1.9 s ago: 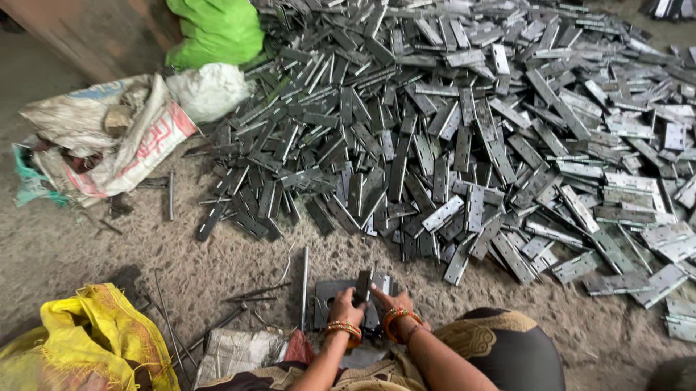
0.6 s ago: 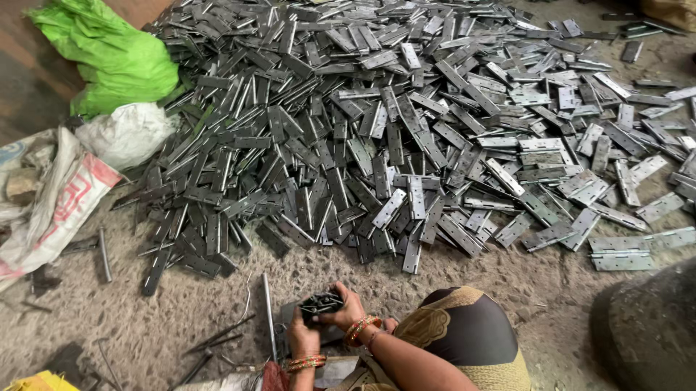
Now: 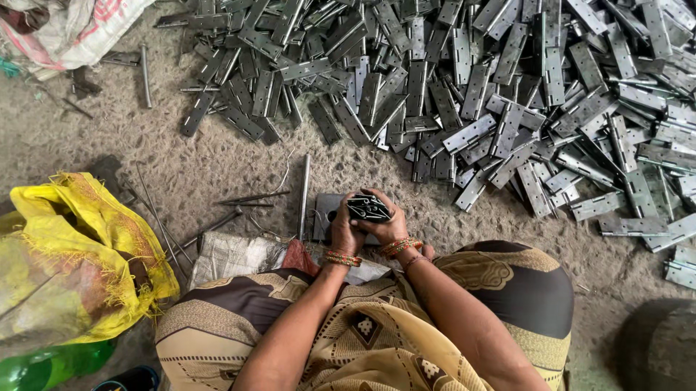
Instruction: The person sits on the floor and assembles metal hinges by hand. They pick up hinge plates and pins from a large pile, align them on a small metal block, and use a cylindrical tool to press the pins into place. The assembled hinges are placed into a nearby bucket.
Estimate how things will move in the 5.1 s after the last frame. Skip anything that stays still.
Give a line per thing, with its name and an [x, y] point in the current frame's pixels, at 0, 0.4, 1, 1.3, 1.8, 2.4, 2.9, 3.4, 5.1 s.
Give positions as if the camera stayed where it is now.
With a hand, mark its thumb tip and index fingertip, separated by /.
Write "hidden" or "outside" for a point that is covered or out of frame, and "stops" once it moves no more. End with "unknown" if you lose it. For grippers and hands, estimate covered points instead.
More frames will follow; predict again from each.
cylindrical steel rod tool: [304, 195] [304, 195] [304, 195] [304, 195] [301, 188] [302, 174] [367, 233] [367, 232] [396, 219]
left hand: [366, 216]/[354, 193] [359, 211]/[357, 192] [290, 211]/[290, 203] [303, 227]/[296, 219] [301, 199]/[294, 211] [300, 219]/[298, 216] [350, 243]/[342, 238] [340, 238]/[333, 237] [346, 232]/[340, 234]

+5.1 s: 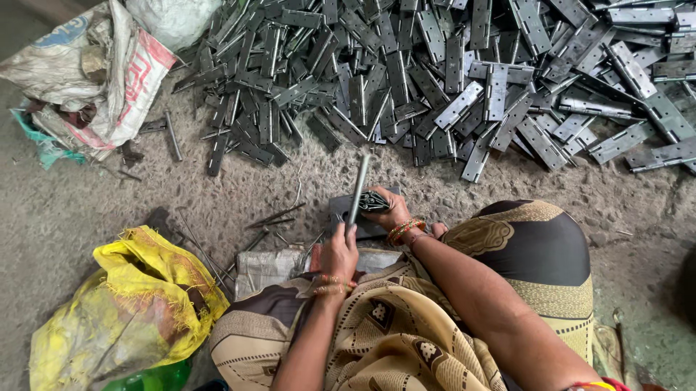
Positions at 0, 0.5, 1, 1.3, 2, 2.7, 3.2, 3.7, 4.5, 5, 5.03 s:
cylindrical steel rod tool: [358, 193] [232, 160] [318, 201] [140, 180] [231, 192] [235, 176] [392, 204] [282, 184] [371, 193] [183, 185] [156, 200]
left hand: [351, 224]/[347, 228] [286, 228]/[294, 211] [317, 231]/[324, 234] [241, 232]/[250, 210] [287, 237]/[288, 215] [270, 224]/[282, 204] [379, 234]/[377, 226] [314, 220]/[314, 201] [359, 226]/[359, 226] [276, 227]/[277, 206] [280, 230]/[280, 210]

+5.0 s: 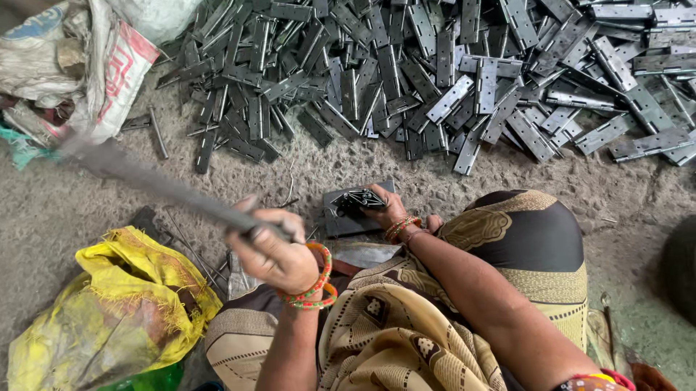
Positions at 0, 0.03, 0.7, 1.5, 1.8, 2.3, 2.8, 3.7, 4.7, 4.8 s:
cylindrical steel rod tool: [169, 191] [139, 208] [266, 165] [264, 176] [346, 192] [346, 183] [293, 188] [315, 166] stops
bundle of steel hinges: [362, 200] [363, 202] [361, 200] [361, 202] [362, 194] [365, 201] [366, 206] [386, 230] [386, 210] [389, 213]
left hand: [268, 233]/[268, 210] [272, 235]/[272, 214] [307, 229]/[305, 212] [307, 231]/[306, 213] [344, 228]/[339, 226] [345, 221]/[344, 215] [304, 212]/[308, 221] [365, 233]/[367, 218] [353, 204]/[357, 205] [353, 204]/[357, 198]
right hand: [362, 211]/[362, 193] [362, 211]/[361, 193] [362, 212]/[362, 194] [361, 211]/[362, 193] [361, 208]/[362, 188] [364, 213]/[365, 190] [364, 216]/[365, 196] [368, 232]/[374, 214] [379, 207]/[381, 198] [381, 208]/[384, 192]

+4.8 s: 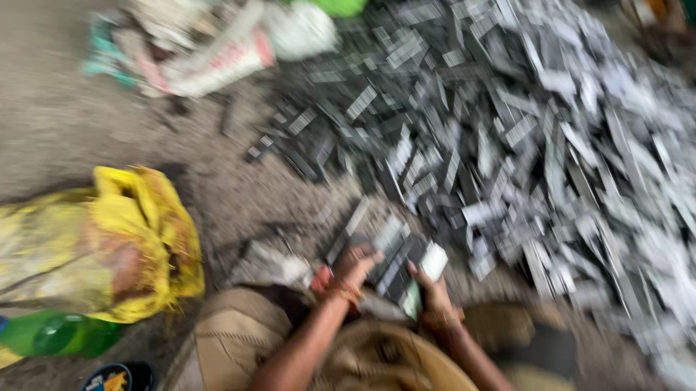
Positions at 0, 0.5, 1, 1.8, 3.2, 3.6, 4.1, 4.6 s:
bundle of steel hinges: [415, 274] [488, 262] outside hidden hidden hidden hidden hidden
small stack of steel hinges: [386, 241] [376, 215] [364, 228] [388, 260] [398, 242] [402, 235] outside hidden
left hand: [382, 254]/[386, 250] [369, 219]/[368, 219] [362, 225]/[366, 231] [379, 263]/[383, 263] [387, 243]/[388, 249] [375, 239]/[381, 247] [360, 244]/[366, 251] [361, 258]/[367, 264]
right hand: [413, 267]/[414, 254] [498, 254]/[494, 245] outside [401, 256]/[401, 253] [441, 234]/[448, 234] [405, 240]/[403, 242] outside outside/[691, 279]

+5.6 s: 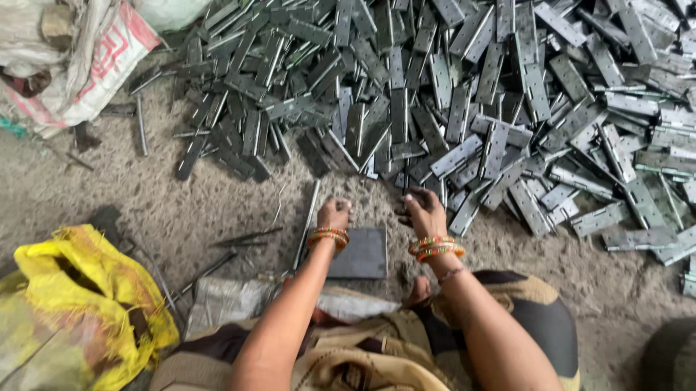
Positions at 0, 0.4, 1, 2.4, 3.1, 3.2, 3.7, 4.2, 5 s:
steel hinge with pin: [338, 152] [328, 133] [332, 152] [368, 233] [369, 242] stops
steel hinge with pin: [356, 129] [356, 129] [356, 129] [356, 129] [351, 125] [350, 121] [344, 143] [331, 183] [341, 233]
left hand: [348, 200]/[346, 203] [347, 147]/[325, 154] [339, 165]/[328, 164] [357, 230]/[354, 230] [349, 149]/[337, 141] [350, 139]/[335, 132] [347, 161]/[342, 160] [329, 199]/[319, 189] [342, 242]/[334, 235]
right hand: [409, 195]/[412, 188] [397, 190]/[402, 182] [392, 200]/[401, 190] [376, 222]/[379, 215] [382, 207]/[386, 195] [381, 204]/[386, 192] [383, 203]/[387, 190] [386, 204]/[390, 193] [363, 227]/[374, 213]

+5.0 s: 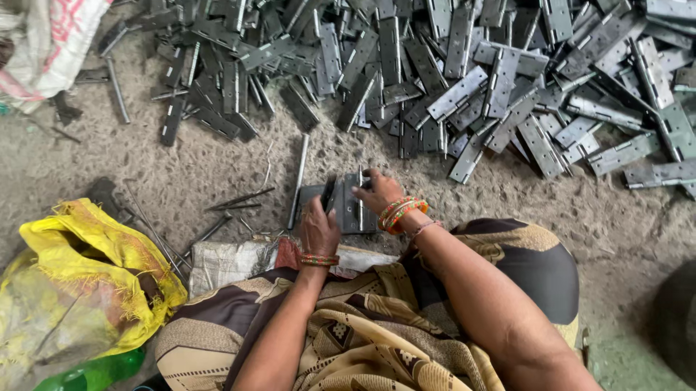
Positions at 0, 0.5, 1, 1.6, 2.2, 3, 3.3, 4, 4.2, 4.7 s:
steel hinge with pin: [329, 198] [358, 185] [351, 204] [360, 187] [355, 200] stops
steel hinge with pin: [356, 101] [356, 101] [356, 101] [356, 101] [362, 82] [265, 125] [293, 179] [370, 216] [368, 215] [357, 214]
left hand: [334, 207]/[324, 200] [343, 198]/[348, 195] [333, 204]/[341, 205] [365, 205]/[355, 199] [362, 105]/[346, 84] [280, 150]/[272, 142] [300, 194]/[290, 189] [374, 232]/[363, 217] [362, 230]/[361, 218] [339, 231]/[331, 219]
right hand: [356, 190]/[368, 174] [349, 183]/[362, 177] [357, 199]/[359, 190] [369, 179]/[381, 162] [370, 161]/[377, 143] [374, 169]/[380, 155] [376, 177]/[381, 163] [369, 196]/[381, 193] [370, 197]/[380, 187] [367, 197]/[368, 191]

